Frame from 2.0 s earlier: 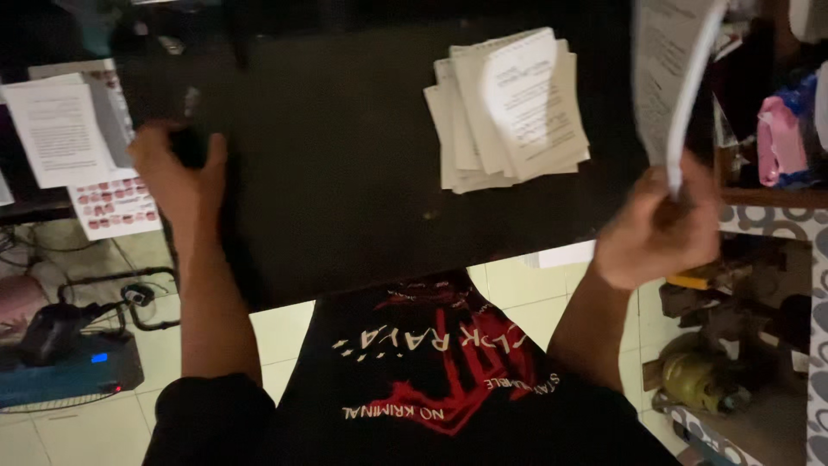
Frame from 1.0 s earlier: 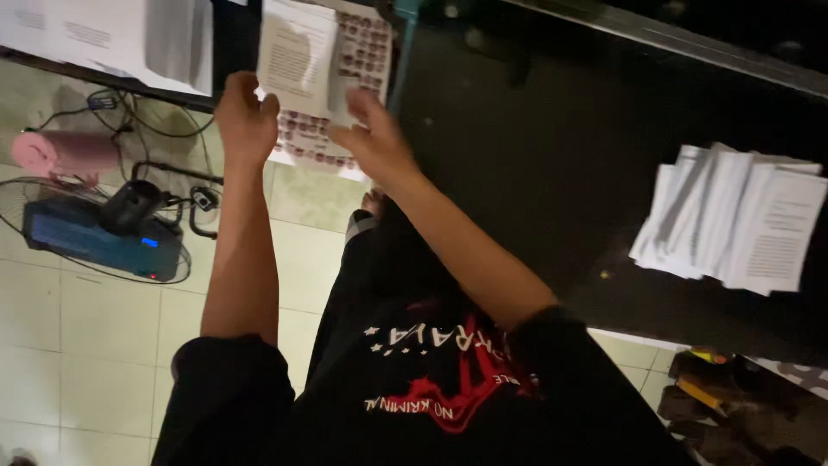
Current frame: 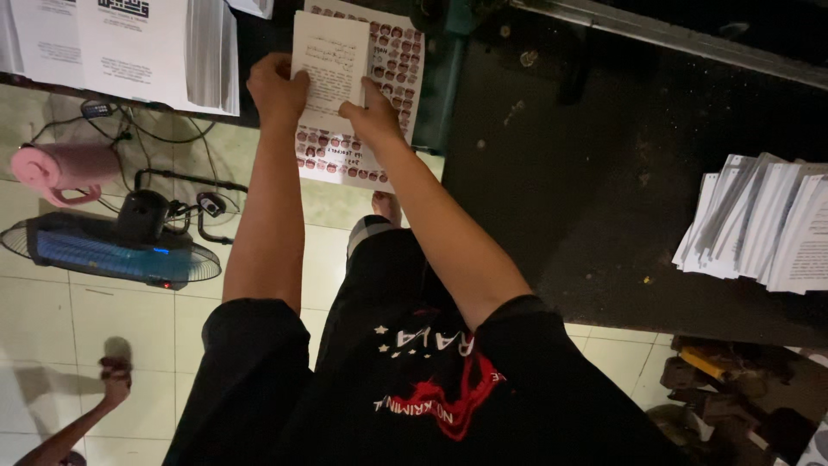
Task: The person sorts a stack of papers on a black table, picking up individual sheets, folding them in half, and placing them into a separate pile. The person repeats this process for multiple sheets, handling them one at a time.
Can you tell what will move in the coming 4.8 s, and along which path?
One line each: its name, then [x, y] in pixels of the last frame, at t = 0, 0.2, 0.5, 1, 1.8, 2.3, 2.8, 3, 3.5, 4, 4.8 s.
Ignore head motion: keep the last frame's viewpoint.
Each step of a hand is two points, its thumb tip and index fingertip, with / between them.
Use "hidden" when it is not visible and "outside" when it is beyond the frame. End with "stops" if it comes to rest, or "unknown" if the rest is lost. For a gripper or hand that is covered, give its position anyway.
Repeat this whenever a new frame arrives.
bundle of printed white pages: [329, 69] [329, 71] [328, 68] [335, 74] [614, 180] [612, 210] [610, 197] [614, 185] [626, 147] [624, 124] [617, 75]
left hand: [298, 73]/[299, 63] [301, 73]/[298, 66] [296, 76]/[295, 66] [302, 87]/[299, 76] [603, 203]/[605, 181] [622, 222]/[618, 215] [604, 217]/[603, 208] [608, 216]/[608, 197] [606, 196]/[617, 161] [525, 161]/[511, 147] [539, 167]/[517, 149]
right hand: [343, 105]/[348, 79] [345, 108]/[350, 80] [345, 109]/[359, 76] [351, 102]/[392, 65] [616, 209]/[635, 183] [633, 220]/[636, 211] [623, 216]/[623, 211] [625, 218]/[638, 198] [638, 216]/[680, 181] [636, 182]/[672, 151] [634, 130]/[670, 93]

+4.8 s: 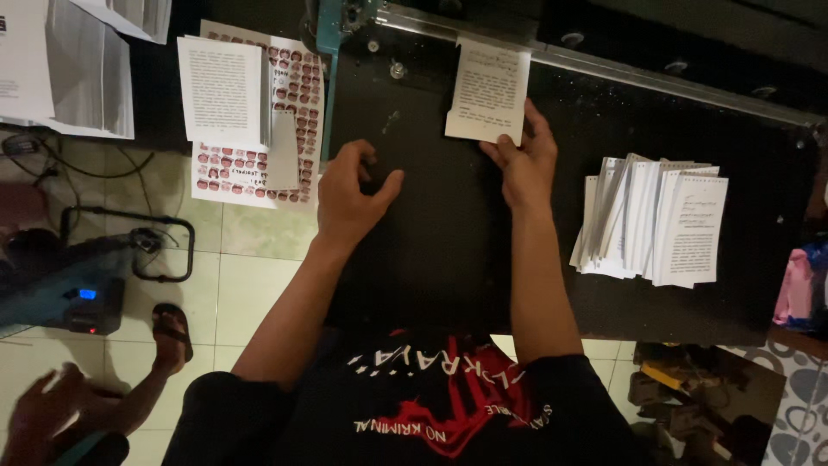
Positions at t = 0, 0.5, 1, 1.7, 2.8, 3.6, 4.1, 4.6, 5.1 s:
bundle of printed white pages: [489, 91] [488, 90] [488, 91] [616, 172] [685, 227] stops
bundle of printed white pages: [221, 89] [221, 89] [221, 89] [221, 89] [221, 89] [233, 88] [242, 91] stops
left hand: [396, 172]/[372, 156] [398, 174]/[372, 156] [395, 174]/[372, 162] [408, 184]/[384, 183] [394, 209]/[381, 215] [213, 102]/[179, 81] [200, 93]/[195, 85] [191, 93]/[194, 87] [192, 102]/[182, 89]
right hand: [503, 139]/[530, 104] [504, 139]/[529, 104] [503, 140]/[528, 108] [633, 261]/[662, 239] [608, 320]/[600, 325] [215, 123]/[267, 101] [203, 128]/[206, 125] [220, 127]/[224, 127] [223, 129]/[249, 104]

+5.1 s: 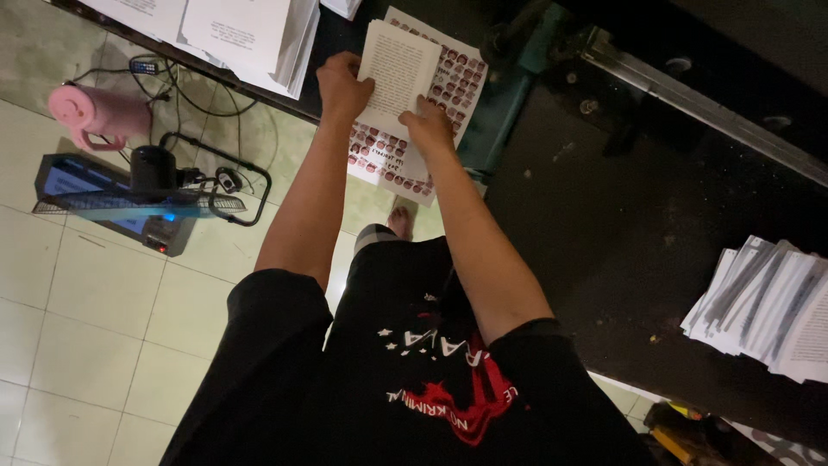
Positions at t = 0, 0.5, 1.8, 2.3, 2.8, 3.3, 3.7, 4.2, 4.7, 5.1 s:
bundle of printed white pages: [396, 76] [397, 78] [686, 312] [680, 304] [671, 290] [686, 249] [661, 196] [654, 138] stops
left hand: [368, 80]/[364, 66] [353, 83]/[366, 68] [699, 326]/[725, 309] [700, 328]/[706, 309] [682, 305]/[679, 297] [682, 287]/[691, 274] [619, 203]/[606, 186] [570, 188]/[529, 143] [582, 186]/[532, 137] [585, 185]/[534, 137]
right hand: [402, 115]/[422, 95] [401, 119]/[411, 99] [686, 322]/[728, 303] [673, 310]/[704, 296] [675, 303]/[684, 300] [697, 312]/[751, 290] [683, 258]/[714, 230] [674, 199]/[704, 175] [676, 186]/[710, 160] [675, 185]/[711, 158]

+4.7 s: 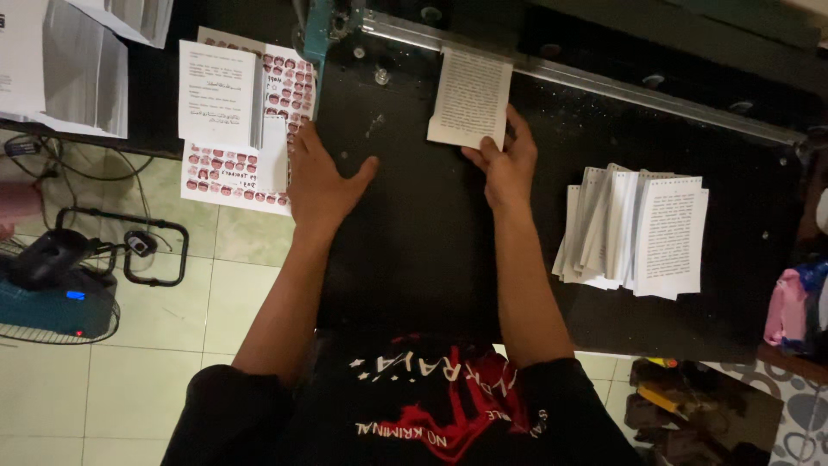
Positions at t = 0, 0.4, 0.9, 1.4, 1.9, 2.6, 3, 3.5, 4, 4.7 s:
bundle of printed white pages: [471, 98] [470, 96] [470, 90] [502, 154] [821, 274] [669, 236] stops
left hand: [372, 158]/[307, 121] [375, 157]/[311, 121] [377, 159]/[318, 127] [381, 165]/[320, 134] [380, 168]/[331, 146] [363, 164]/[312, 135] [192, 137]/[183, 120] [185, 93]/[186, 85] [180, 97]/[179, 87] [173, 101]/[179, 93]
right hand: [487, 140]/[511, 109] [486, 139]/[511, 106] [485, 140]/[510, 106] [532, 230]/[558, 189] outside [541, 322]/[543, 317] [246, 168]/[252, 143] [216, 125]/[223, 115] [213, 126]/[215, 110] [214, 128]/[223, 103]

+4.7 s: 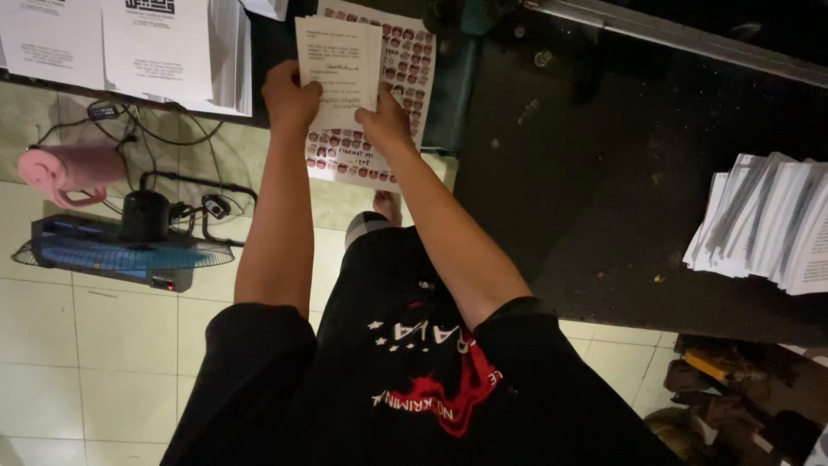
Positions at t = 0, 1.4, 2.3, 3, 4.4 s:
bundle of printed white pages: [339, 71] [612, 242] [616, 209] [630, 117] [626, 76]
left hand: [312, 85]/[315, 75] [637, 256]/[632, 243] [615, 239]/[611, 226] [549, 142]/[534, 129] [545, 147]/[473, 107]
right hand: [360, 114]/[362, 87] [619, 251]/[643, 231] [635, 246]/[652, 223] [653, 171]/[681, 142] [651, 121]/[676, 90]

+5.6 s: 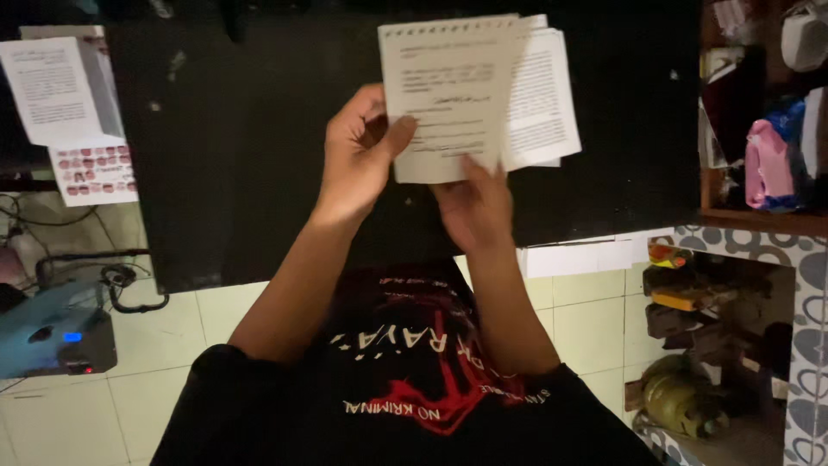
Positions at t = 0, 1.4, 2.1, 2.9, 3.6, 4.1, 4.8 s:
bundle of printed white pages: [448, 100] [529, 89] stops
bundle of printed white pages: [49, 89] [46, 95] [44, 92] [8, 89] [290, 122] [289, 143] [291, 83]
left hand: [412, 116]/[412, 98] [1, 117]/outside outside/[3, 89] outside [225, 144]/[206, 98] [240, 142]/[226, 138] [263, 117]/[256, 94]
right hand: [462, 158]/[468, 117] [7, 127]/[33, 108] [22, 117]/[28, 120] [6, 97]/[51, 56] [270, 151]/[272, 104] [279, 149]/[275, 135] [320, 138]/[335, 94]

